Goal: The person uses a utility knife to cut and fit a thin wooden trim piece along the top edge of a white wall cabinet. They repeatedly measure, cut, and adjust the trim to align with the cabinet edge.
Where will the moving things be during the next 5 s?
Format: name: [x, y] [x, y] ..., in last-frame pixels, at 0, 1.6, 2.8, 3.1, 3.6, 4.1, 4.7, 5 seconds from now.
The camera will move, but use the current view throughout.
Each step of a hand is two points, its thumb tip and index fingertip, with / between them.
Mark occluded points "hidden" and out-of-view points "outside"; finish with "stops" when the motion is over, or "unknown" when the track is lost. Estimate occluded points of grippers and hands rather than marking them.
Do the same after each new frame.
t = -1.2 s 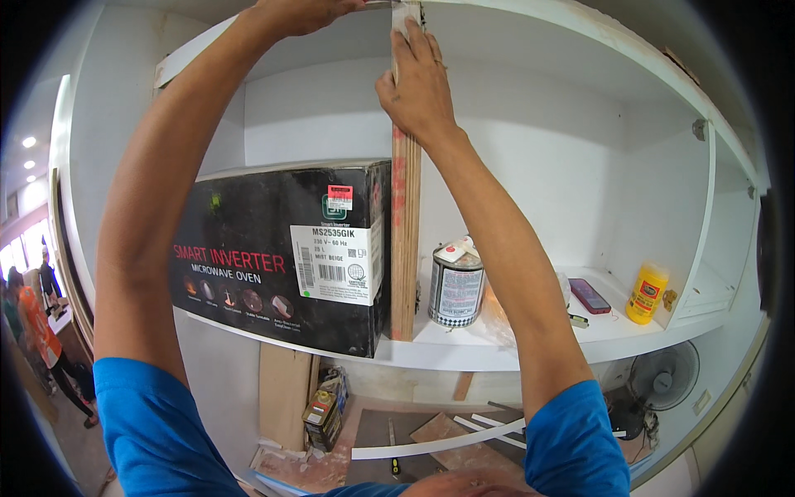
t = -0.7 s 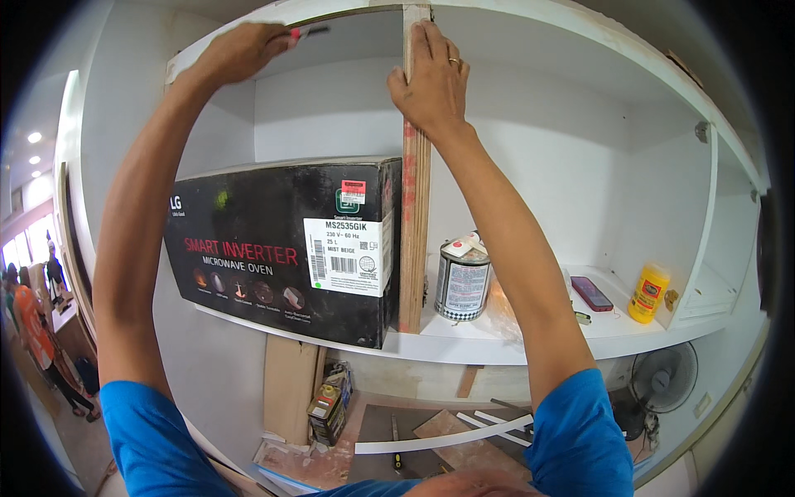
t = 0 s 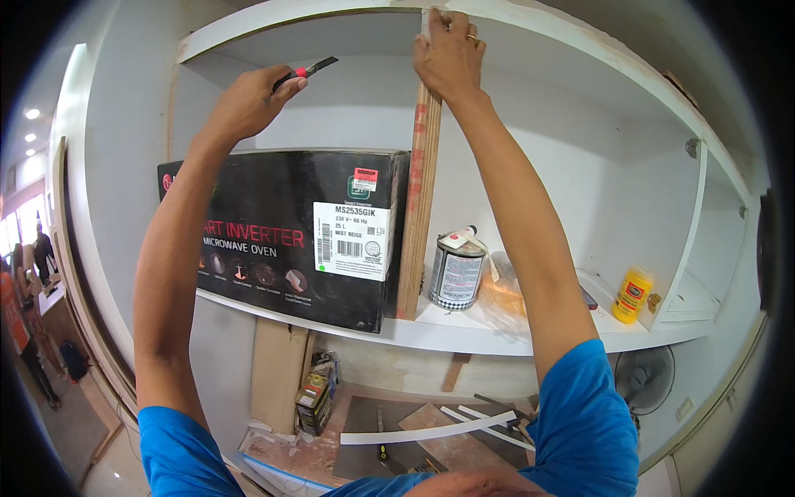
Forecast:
red and black utility knife: [299, 75] [327, 98] [272, 229] [255, 307] [330, 429] [370, 440] [588, 271] [546, 299]
left hand: [306, 80]/[284, 87] [332, 105]/[310, 107] [272, 158]/[292, 154] [254, 294]/[282, 291] [340, 419]/[345, 429] [378, 444]/[379, 428] [583, 282]/[571, 260] [554, 283]/[546, 266]
right hand: [419, 41]/[428, 20] [447, 41]/[449, 19] [415, 373]/[400, 349] [403, 360]/[390, 337] [397, 391]/[385, 365] [457, 371]/[460, 348] [544, 407]/[552, 393] [517, 427]/[525, 414]

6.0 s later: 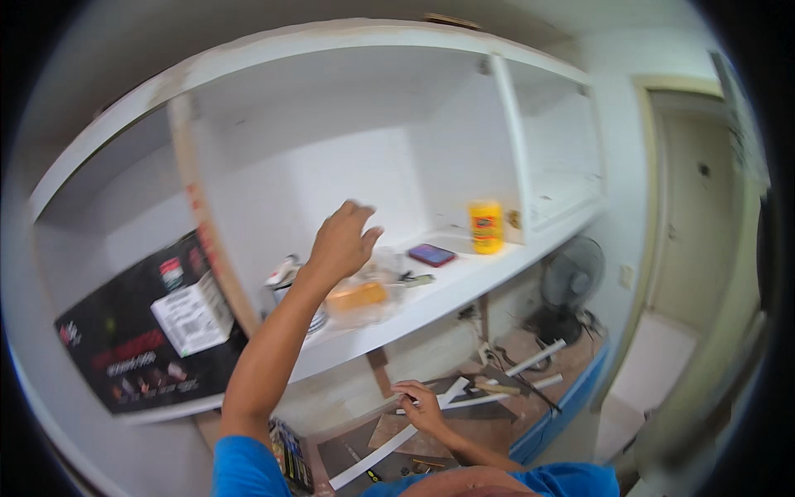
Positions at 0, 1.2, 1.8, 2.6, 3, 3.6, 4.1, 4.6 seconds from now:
left hand: [378, 232]/[371, 212] [175, 65]/[170, 68] [174, 66]/[172, 67] [204, 50]/[200, 51] [200, 48]/[201, 45] [212, 57]/[208, 47] [223, 65]/[213, 51] [222, 73]/[207, 47]
right hand: [404, 398]/[394, 389] [385, 422]/[377, 416] [387, 431]/[379, 427] [414, 431]/[409, 425] [421, 429]/[416, 424] [428, 435]/[420, 431] [414, 438]/[408, 435] [390, 455]/[386, 454]

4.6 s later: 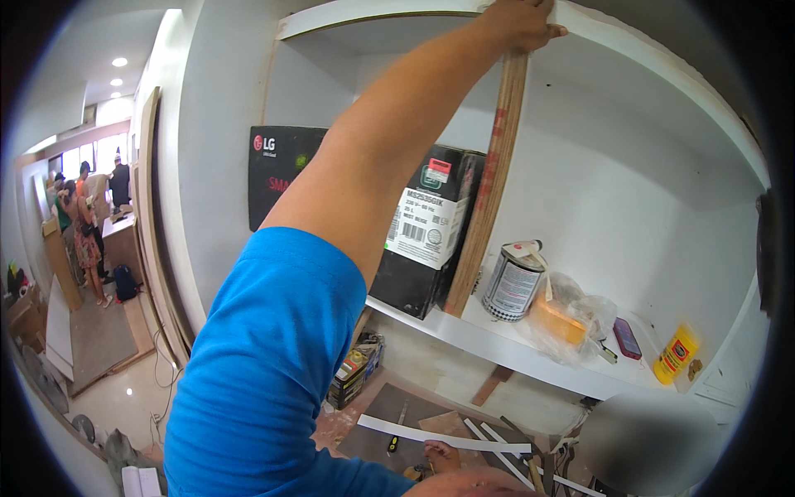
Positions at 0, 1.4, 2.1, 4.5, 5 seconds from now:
left hand: [561, 28]/outside [193, 305]/[194, 305] [344, 419]/[345, 409] [522, 355]/[530, 342] [523, 355]/[530, 340]
right hand: [426, 448]/[424, 445] [399, 433]/[394, 430] [475, 360]/[459, 346] unknown

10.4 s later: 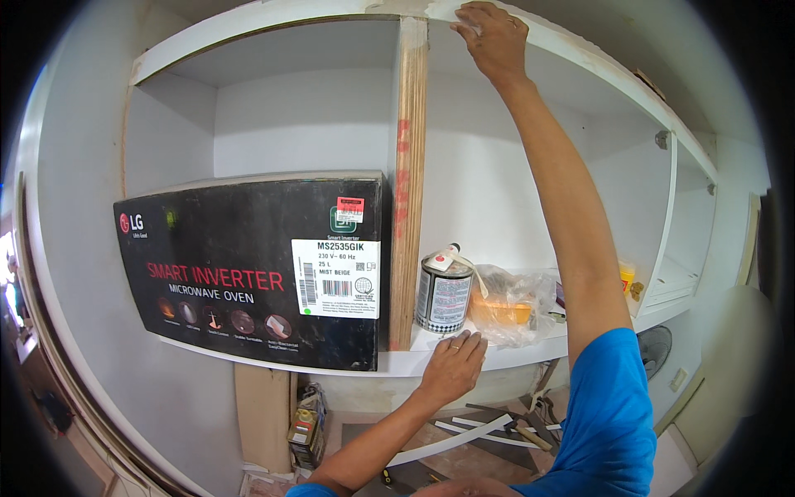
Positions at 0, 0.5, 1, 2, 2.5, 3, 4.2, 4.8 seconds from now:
left hand: [481, 360]/[485, 341] [483, 368]/[486, 354] [479, 356]/[483, 338] [475, 371]/[483, 354] [379, 476]/[391, 472] outside [397, 491]/[397, 489] [392, 492]/[392, 487]
right hand: [459, 26]/[464, 19] [497, 27]/[500, 19] [604, 257]/[604, 250] [554, 312]/[555, 303] unknown

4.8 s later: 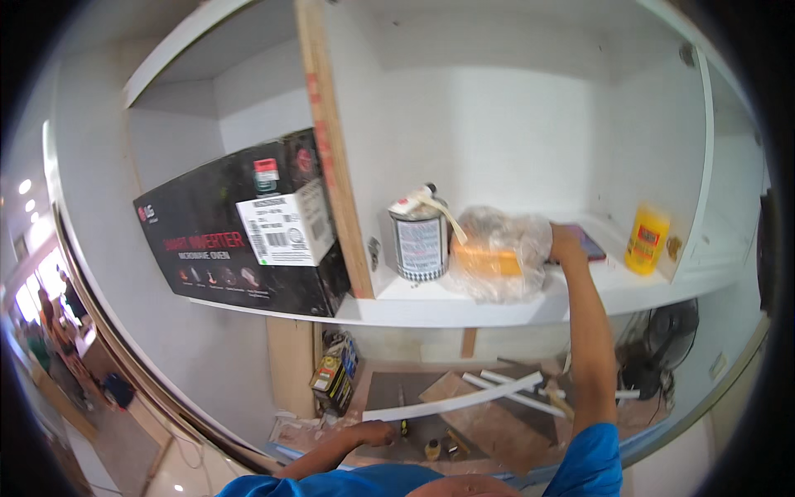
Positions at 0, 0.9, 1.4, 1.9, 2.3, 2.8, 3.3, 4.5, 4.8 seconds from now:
red and black utility knife: hidden hidden hidden hidden [480, 210] [303, 45] outside outside outside
left hand: [390, 444]/[392, 439] [435, 430]/[428, 421] [411, 433]/[407, 428] [417, 299]/[415, 260] [436, 199]/[440, 195] [261, 10]/[282, 20] outside outside outside
right hand: [529, 244]/[536, 226] [547, 200]/[548, 186] unknown

